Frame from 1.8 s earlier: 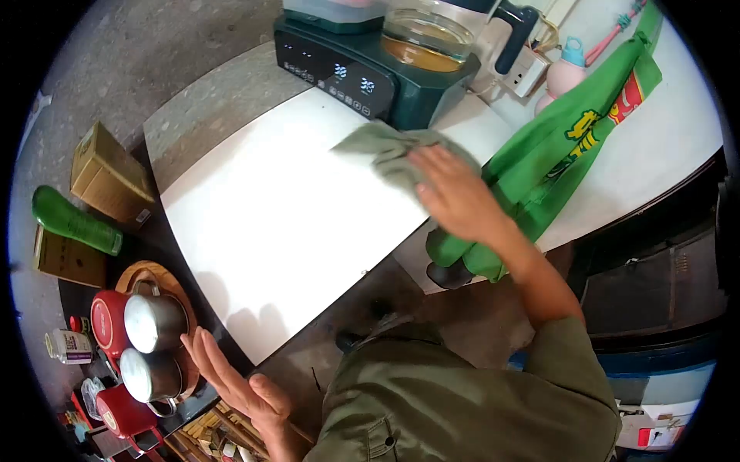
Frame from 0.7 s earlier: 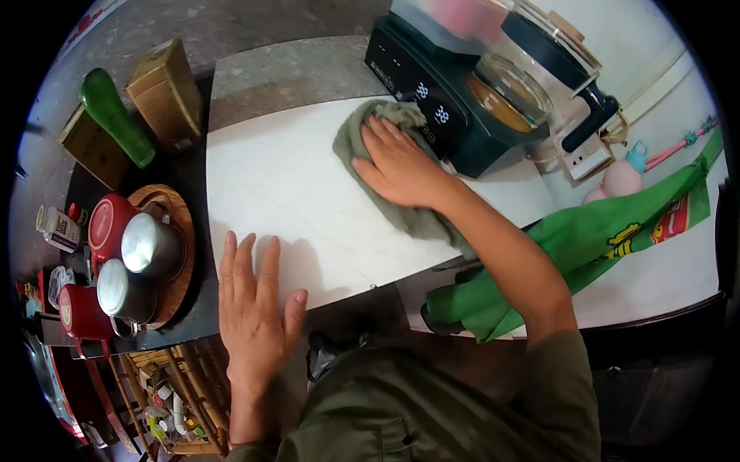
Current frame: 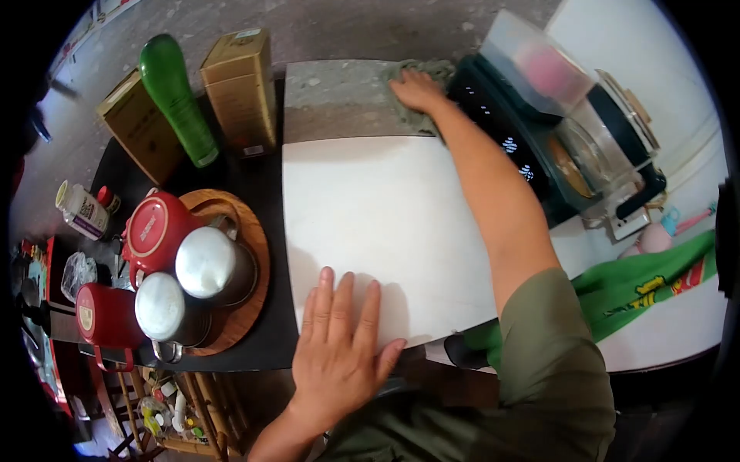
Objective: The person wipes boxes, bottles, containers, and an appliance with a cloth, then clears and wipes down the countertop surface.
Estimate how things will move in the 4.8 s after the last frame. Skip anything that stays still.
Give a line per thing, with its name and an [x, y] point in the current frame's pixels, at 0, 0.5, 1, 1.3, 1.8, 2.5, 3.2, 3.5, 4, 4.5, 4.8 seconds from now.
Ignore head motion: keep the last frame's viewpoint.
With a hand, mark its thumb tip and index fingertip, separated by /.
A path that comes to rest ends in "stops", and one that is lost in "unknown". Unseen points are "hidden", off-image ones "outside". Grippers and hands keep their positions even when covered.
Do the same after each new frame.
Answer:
gray-green cleaning cloth: [419, 97] [400, 100] [470, 269] [608, 231] [527, 160] [487, 117] [533, 230] [561, 270] [494, 262] [578, 228] [569, 247]
right hand: [390, 81]/[402, 68] [364, 99]/[372, 83] [495, 303]/[492, 278] [599, 218]/[621, 196] [509, 147]/[514, 129] [471, 122]/[462, 97] [533, 264]/[525, 250] [564, 296]/[559, 278] [478, 317]/[471, 288] [587, 229]/[587, 215] [582, 216]/[587, 199]

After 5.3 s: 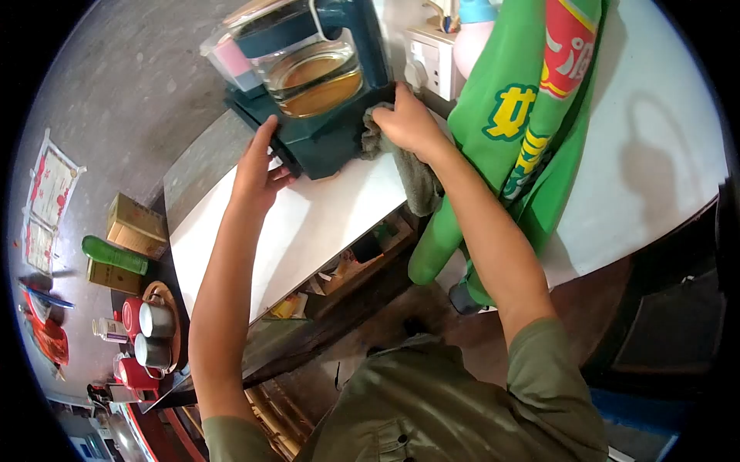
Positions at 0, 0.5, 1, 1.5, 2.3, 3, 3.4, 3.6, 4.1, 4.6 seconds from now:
gray-green cleaning cloth: [402, 159] [360, 205] [345, 233] [322, 245] [307, 138] [291, 128] [303, 96] [286, 88] [251, 104] [321, 71]
dark green appliance with glass kettle: [310, 92] [255, 124] [225, 154] [195, 196] [198, 190] stops
left hand: [272, 117]/[280, 132] [219, 147]/[230, 156] [191, 190]/[204, 192] [167, 239]/[181, 237] [224, 311]/[213, 295] [228, 309]/[216, 291] [229, 309]/[216, 295] [230, 311]/[223, 301] [226, 320]/[218, 305] [235, 320]/[223, 305]
right hand: [375, 108]/[389, 87] [328, 158]/[344, 127] [303, 195]/[320, 149] [293, 219]/[289, 171] [295, 173]/[276, 160] [271, 140]/[268, 121] [279, 97]/[284, 86] [264, 95]/[263, 90] [233, 122]/[227, 120] [295, 70]/[309, 55]

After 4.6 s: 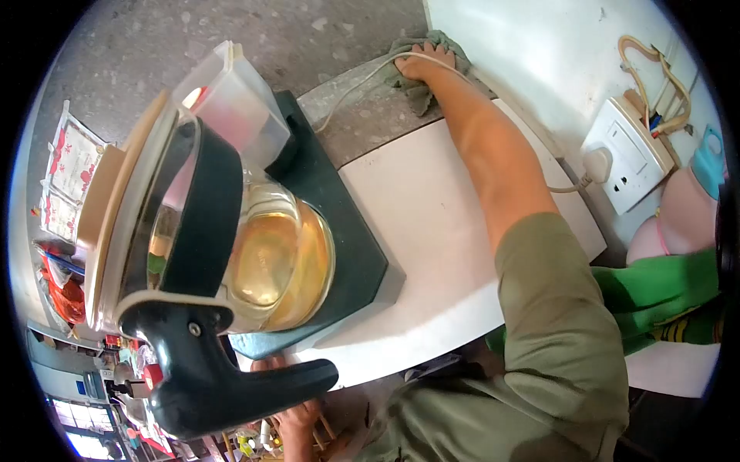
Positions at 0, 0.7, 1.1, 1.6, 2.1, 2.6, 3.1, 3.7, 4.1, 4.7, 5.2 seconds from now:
gray-green cleaning cloth: [425, 69] [471, 107] [470, 165] [474, 298] [564, 343] [574, 282] [530, 148] [565, 292] [533, 352] [643, 158] [642, 175]
beige power cord: [445, 67] [445, 67] [445, 67] [445, 67] [446, 198] [438, 163] [441, 169] [480, 230] [515, 331] stops
pink gourd-shaped bottle with blue cap: [684, 217] [684, 217] [684, 217] [684, 217] [684, 217] [684, 217] [684, 217] [684, 217] [684, 217] [708, 278] [702, 279]
green printed apron: [659, 303] [659, 303] [659, 303] [659, 303] [672, 344] [665, 357] [671, 275] hidden hidden hidden hidden
left hand: [293, 378]/[281, 363] [300, 380]/[270, 350] [305, 381]/[271, 353] [367, 417]/[360, 402] [553, 281]/[552, 253] [509, 223]/[512, 218] [505, 215]/[508, 213] [542, 259]/[538, 243] [534, 331]/[531, 286] [665, 143]/[635, 130] [646, 236]/[658, 209]
right hand: [395, 61]/[412, 45] [442, 101]/[474, 83] [438, 164]/[459, 131] [490, 319]/[467, 298] [594, 324]/[582, 315] [583, 280]/[597, 254] [507, 142]/[508, 124] [572, 290]/[567, 270] [581, 377]/[583, 310] [654, 319]/[665, 307] [663, 325]/[667, 309]

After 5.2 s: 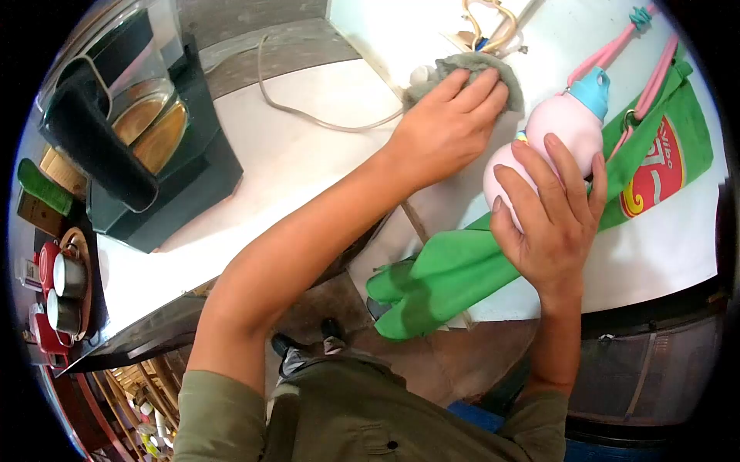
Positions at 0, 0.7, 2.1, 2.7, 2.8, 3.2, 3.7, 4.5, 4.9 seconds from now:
gray-green cleaning cloth: [465, 79] [453, 69] [433, 70] [454, 62] [461, 98] [408, 40] [392, 46] [441, 105] [349, 167]
pink gourd-shaped bottle with blue cap: [549, 148] [551, 149] [551, 146] [550, 145] [549, 143] [548, 145] [550, 149] [547, 148] [512, 119]
green printed apron: [572, 219] [582, 214] [583, 210] [587, 205] [585, 204] [584, 209] [583, 210] [561, 226] [524, 212]
left hand: [477, 130]/[488, 108] [455, 45]/[457, 21] [444, 35]/[430, 33] [509, 73]/[501, 71] [502, 76]/[497, 74] [441, 1]/[446, 1] [416, 8]/[412, 7] [465, 133]/[474, 114] [346, 183]/[339, 135]
right hand: [514, 197]/[509, 173] [518, 207]/[511, 186] [512, 205]/[509, 185] [515, 209]/[508, 184] [513, 208]/[506, 183] [513, 210]/[509, 188] [516, 209]/[508, 184] [515, 206]/[506, 181] [425, 247]/[415, 206]

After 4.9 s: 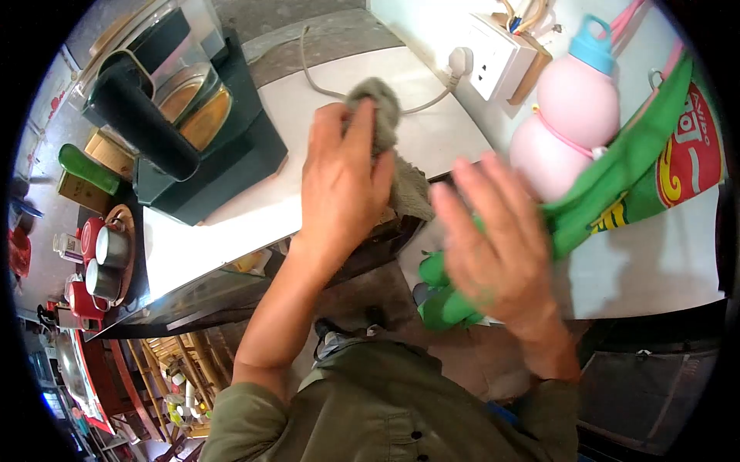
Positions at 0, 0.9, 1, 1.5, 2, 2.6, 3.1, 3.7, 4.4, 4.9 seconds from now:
gray-green cleaning cloth: [387, 144] [356, 178] [353, 182] [339, 198] [216, 236] [449, 137] [365, 112] [276, 23] [331, 42] [342, 38]
beige power cord: [333, 95] [333, 95] [333, 95] [333, 95] [333, 95] [333, 95] [319, 82] [314, 79] [330, 90] [325, 104]
left hand: [385, 160]/[376, 112] [193, 326]/[190, 315] [177, 325]/[173, 313] [152, 237]/[139, 211] [150, 224]/[149, 203] [124, 164]/[151, 154] [139, 161]/[154, 153] [130, 174]/[148, 164] [128, 181]/[146, 166] [132, 159]/[151, 150]
right hand: [460, 225]/[448, 180] [295, 86]/[293, 77] [305, 97]/[301, 88] [371, 207]/[350, 184] [237, 256]/[235, 250] [436, 122]/[457, 110] [324, 102]/[335, 86] [254, 12]/outside [322, 33]/[324, 27] [338, 21]/[341, 27]

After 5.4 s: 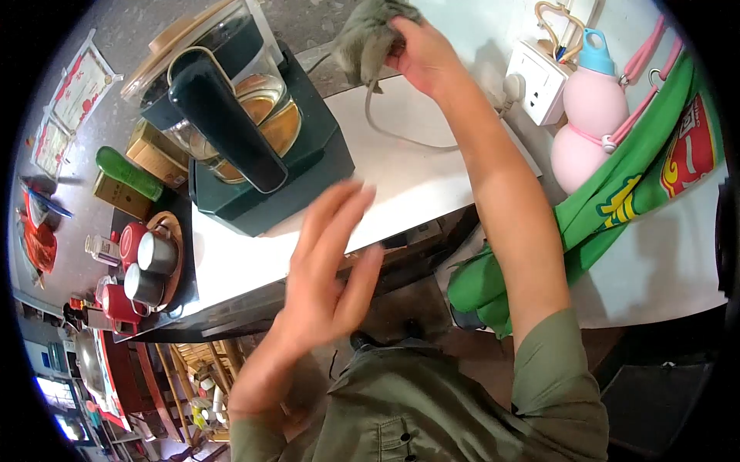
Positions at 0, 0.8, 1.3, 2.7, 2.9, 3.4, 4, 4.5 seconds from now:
gray-green cleaning cloth: [368, 40] [428, 103] [435, 157] [497, 178] [484, 186] [474, 172] [503, 220] [524, 261]
beige power cord: [379, 127] [443, 128] [434, 146] [424, 163] [417, 170] [403, 155] [461, 107] [423, 146]
left hand: [361, 243]/[357, 185] [386, 45]/[409, 51] [406, 31]/[405, 40] [425, 126]/[427, 122] [438, 171]/[443, 167] [416, 151]/[420, 151] [419, 26]/[429, 33] [410, 121]/[380, 115]
right hand: [396, 17]/[384, 12] [426, 147]/[429, 118] [467, 200]/[470, 176] [525, 188]/[535, 170] [495, 184]/[518, 151] [501, 168]/[508, 140] [375, 173]/[366, 143] [538, 246]/[528, 232]

